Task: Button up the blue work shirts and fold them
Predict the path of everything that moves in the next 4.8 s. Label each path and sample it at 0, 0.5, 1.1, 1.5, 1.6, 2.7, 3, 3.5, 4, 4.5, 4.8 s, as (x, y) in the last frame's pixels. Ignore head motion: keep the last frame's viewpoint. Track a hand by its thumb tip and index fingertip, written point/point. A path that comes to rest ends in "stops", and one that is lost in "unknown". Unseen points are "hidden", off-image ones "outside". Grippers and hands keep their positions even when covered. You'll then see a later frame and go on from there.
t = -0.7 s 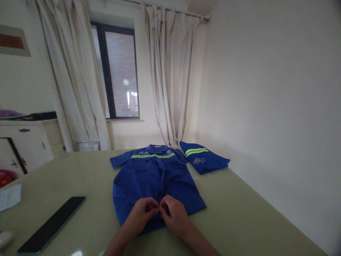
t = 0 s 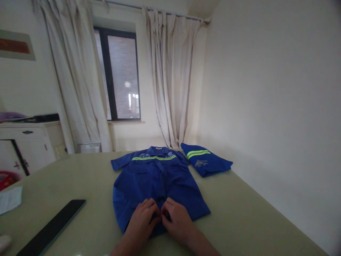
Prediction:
left hand: (157, 216)/(160, 218) (159, 212)/(161, 210) (160, 211)/(161, 210) (159, 214)/(161, 213) (160, 214)/(164, 208) (157, 212)/(165, 211) (154, 210)/(161, 211) (151, 215)/(160, 212) (151, 215)/(160, 213) (154, 209)/(162, 209) (157, 214)/(161, 211)
right hand: (165, 216)/(161, 216) (164, 208)/(162, 209) (163, 206)/(163, 209) (164, 209)/(163, 210) (164, 205)/(165, 209) (163, 204)/(164, 209) (162, 208)/(162, 207) (162, 215)/(161, 209) (163, 217)/(159, 213) (163, 210)/(159, 212) (165, 208)/(161, 210)

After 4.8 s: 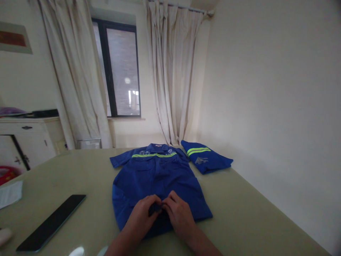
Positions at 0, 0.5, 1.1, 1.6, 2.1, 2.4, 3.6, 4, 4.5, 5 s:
blue short-sleeved work shirt with yellow stripes: (159, 182) (158, 184) (158, 186) (161, 193) (162, 194) stops
left hand: (158, 209)/(161, 206) (154, 203)/(153, 214) (148, 203)/(151, 196) (158, 209)/(165, 202) (159, 201)/(166, 194) (159, 204)/(166, 191) (162, 198)/(165, 199) (161, 200)/(163, 203) stops
right hand: (165, 204)/(161, 205) (161, 215)/(164, 203) (171, 199)/(176, 190) (166, 209)/(163, 199) (166, 196)/(168, 194) (166, 200)/(168, 200) (173, 192)/(171, 193) (166, 198)/(164, 194) (168, 196)/(168, 199) (169, 198)/(168, 200)

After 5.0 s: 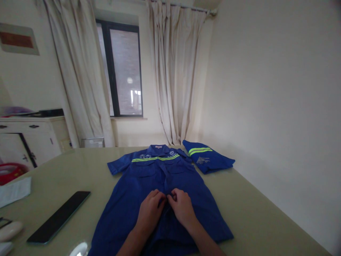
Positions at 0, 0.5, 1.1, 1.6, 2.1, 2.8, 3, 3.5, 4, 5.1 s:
blue short-sleeved work shirt with yellow stripes: (164, 194) (164, 194) (164, 194) (164, 194) (163, 194) (163, 194) (163, 195) (163, 195) (164, 195) (163, 210)
left hand: (162, 199)/(166, 201) (162, 200)/(166, 202) (162, 197)/(166, 201) (161, 198)/(166, 200) (162, 195)/(166, 197) (160, 195)/(159, 202) (162, 199)/(159, 204) (161, 200)/(166, 196) (158, 200)/(162, 189) (159, 195)/(162, 196)

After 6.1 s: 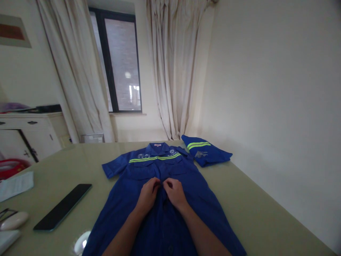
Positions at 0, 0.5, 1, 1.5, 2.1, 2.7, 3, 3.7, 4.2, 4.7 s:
left hand: (157, 185)/(162, 184) (162, 182)/(162, 183) (160, 182)/(160, 180) (160, 181)/(159, 179) (160, 187)/(163, 188) (154, 197)/(161, 186) (157, 179)/(160, 177) (158, 177)/(161, 178) stops
right hand: (164, 183)/(162, 188) (163, 186)/(162, 186) (162, 187)/(162, 186) (163, 185)/(162, 185) (167, 183)/(163, 184) (160, 179)/(162, 177) (165, 179)/(163, 176) (162, 177)/(160, 179) (163, 176)/(161, 178) (166, 175)/(163, 177)

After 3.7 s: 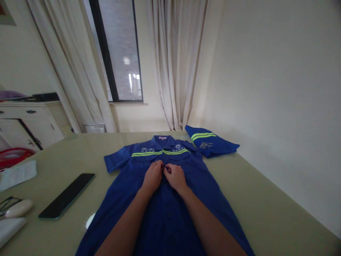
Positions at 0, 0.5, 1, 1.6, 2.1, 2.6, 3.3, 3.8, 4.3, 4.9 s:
blue short-sleeved work shirt with yellow stripes: (165, 192) (165, 192) (165, 192) (162, 200) (166, 197) stops
left hand: (161, 168)/(165, 168) (163, 166)/(164, 168) (163, 168)/(165, 168) (158, 172)/(160, 172) (162, 164)/(164, 163) (164, 160)/(165, 160) (163, 161)/(165, 160) (163, 161)/(165, 160) (164, 158)/(164, 160) (161, 160)/(163, 160)
right hand: (165, 168)/(164, 170) (167, 167)/(165, 169) (169, 165)/(167, 167) (163, 164)/(164, 164) (166, 163)/(165, 162) (168, 159)/(167, 160) (169, 159)/(166, 160) (168, 160)/(166, 160) (168, 160)/(167, 160) (169, 160)/(166, 155)

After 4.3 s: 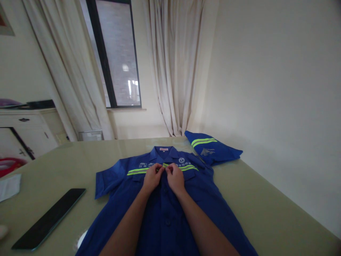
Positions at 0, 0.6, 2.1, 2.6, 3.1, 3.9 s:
left hand: (163, 167)/(164, 169) (160, 169)/(162, 169) (117, 175)/(112, 172) (136, 153)/(135, 146) (151, 176)/(146, 167) (145, 175)/(141, 166)
right hand: (168, 169)/(167, 169) (169, 169)/(165, 164) (164, 173)/(162, 168) (164, 173)/(162, 168) (170, 166)/(169, 162) (200, 161)/(203, 160)

